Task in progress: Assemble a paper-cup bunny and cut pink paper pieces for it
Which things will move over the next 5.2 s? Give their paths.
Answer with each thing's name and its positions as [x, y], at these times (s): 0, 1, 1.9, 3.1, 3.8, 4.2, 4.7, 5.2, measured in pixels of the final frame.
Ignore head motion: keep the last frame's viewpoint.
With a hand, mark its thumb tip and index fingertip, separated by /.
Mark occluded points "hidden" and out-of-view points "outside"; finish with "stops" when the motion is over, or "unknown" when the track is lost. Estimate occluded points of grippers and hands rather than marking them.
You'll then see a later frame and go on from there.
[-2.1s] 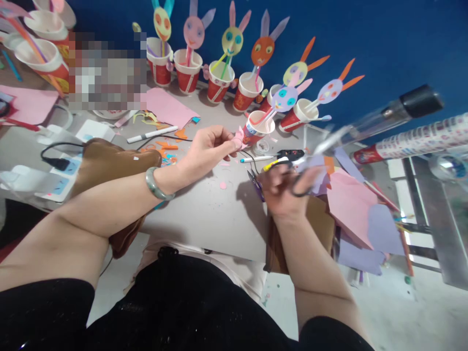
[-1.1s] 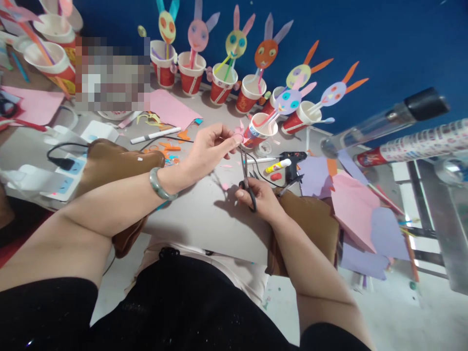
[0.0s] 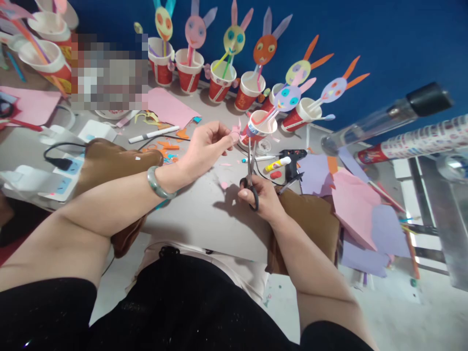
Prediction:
small pink paper piece: [235, 132] [247, 155] stops
left hand: [242, 134]/[230, 142] [243, 160]/[240, 163] stops

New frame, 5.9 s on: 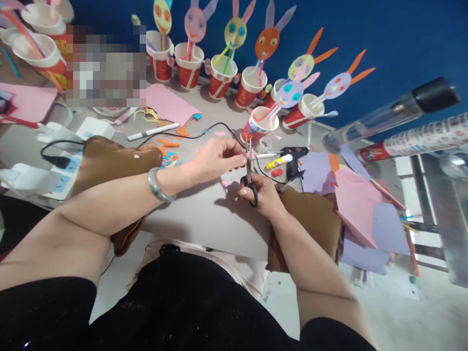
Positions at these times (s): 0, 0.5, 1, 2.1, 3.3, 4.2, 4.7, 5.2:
small pink paper piece: [249, 155] [249, 155] [249, 155] [246, 154] [245, 152] [244, 149] stops
left hand: [244, 160]/[242, 163] [243, 160]/[242, 164] [243, 159]/[242, 164] [243, 158]/[241, 162] [244, 154]/[240, 159] [245, 150]/[240, 154] [250, 158]/[242, 153] [247, 148]/[240, 155]

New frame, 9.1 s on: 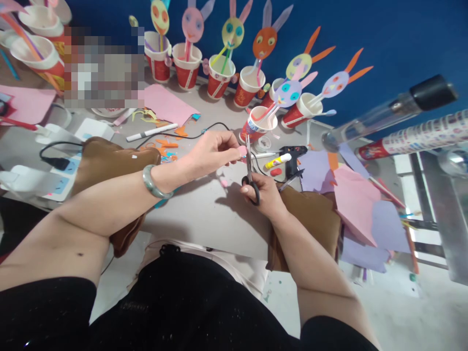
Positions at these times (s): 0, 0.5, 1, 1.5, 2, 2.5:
left hand: [244, 151]/[234, 156] [247, 149]/[236, 154] [240, 142]/[230, 146] [248, 154]/[236, 156] [244, 153]/[234, 157] [243, 154]/[231, 156]
right hand: [236, 186]/[251, 191] [236, 187]/[250, 192] [240, 184]/[245, 185] [233, 190]/[240, 190] [234, 189]/[241, 193] [233, 188]/[242, 194]

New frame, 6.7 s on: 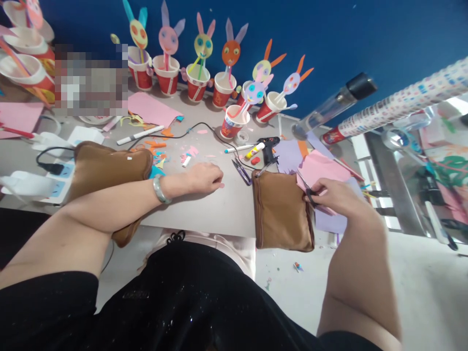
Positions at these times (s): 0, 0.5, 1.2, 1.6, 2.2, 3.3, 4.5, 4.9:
white marker with teal end: [239, 149] [239, 149] [234, 148] [231, 148] [266, 159] [246, 172] [231, 180] [230, 179]
left hand: [223, 184]/[215, 184] [218, 180]/[214, 181] [212, 197]/[214, 192] [220, 208]/[218, 193] [225, 207]/[223, 186] [225, 209]/[225, 187] [218, 220]/[219, 185] [218, 216]/[219, 182]
right hand: [306, 196]/[313, 193] [276, 184]/[276, 184] [233, 153]/[229, 154] [226, 151]/[226, 149] [281, 151]/[280, 156] [241, 171]/[243, 172] [230, 186]/[219, 178] [231, 185]/[219, 180]

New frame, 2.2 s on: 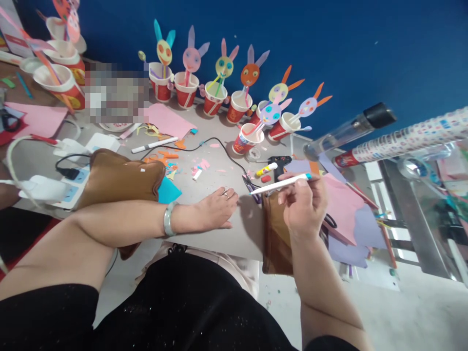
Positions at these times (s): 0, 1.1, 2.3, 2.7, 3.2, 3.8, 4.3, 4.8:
white marker with teal end: [281, 183] [258, 192] [240, 198] [239, 196] [239, 196] [240, 196] [268, 191] [269, 205]
left hand: [231, 225]/[231, 202] [232, 227]/[233, 203] [223, 237]/[227, 200] [224, 233]/[227, 198] stops
right hand: [298, 178]/[296, 181] [252, 190]/[254, 191] [239, 203]/[228, 194] [240, 202]/[228, 196] [240, 204]/[228, 196] [242, 204]/[227, 193] [260, 199]/[263, 181] [254, 198]/[252, 194]

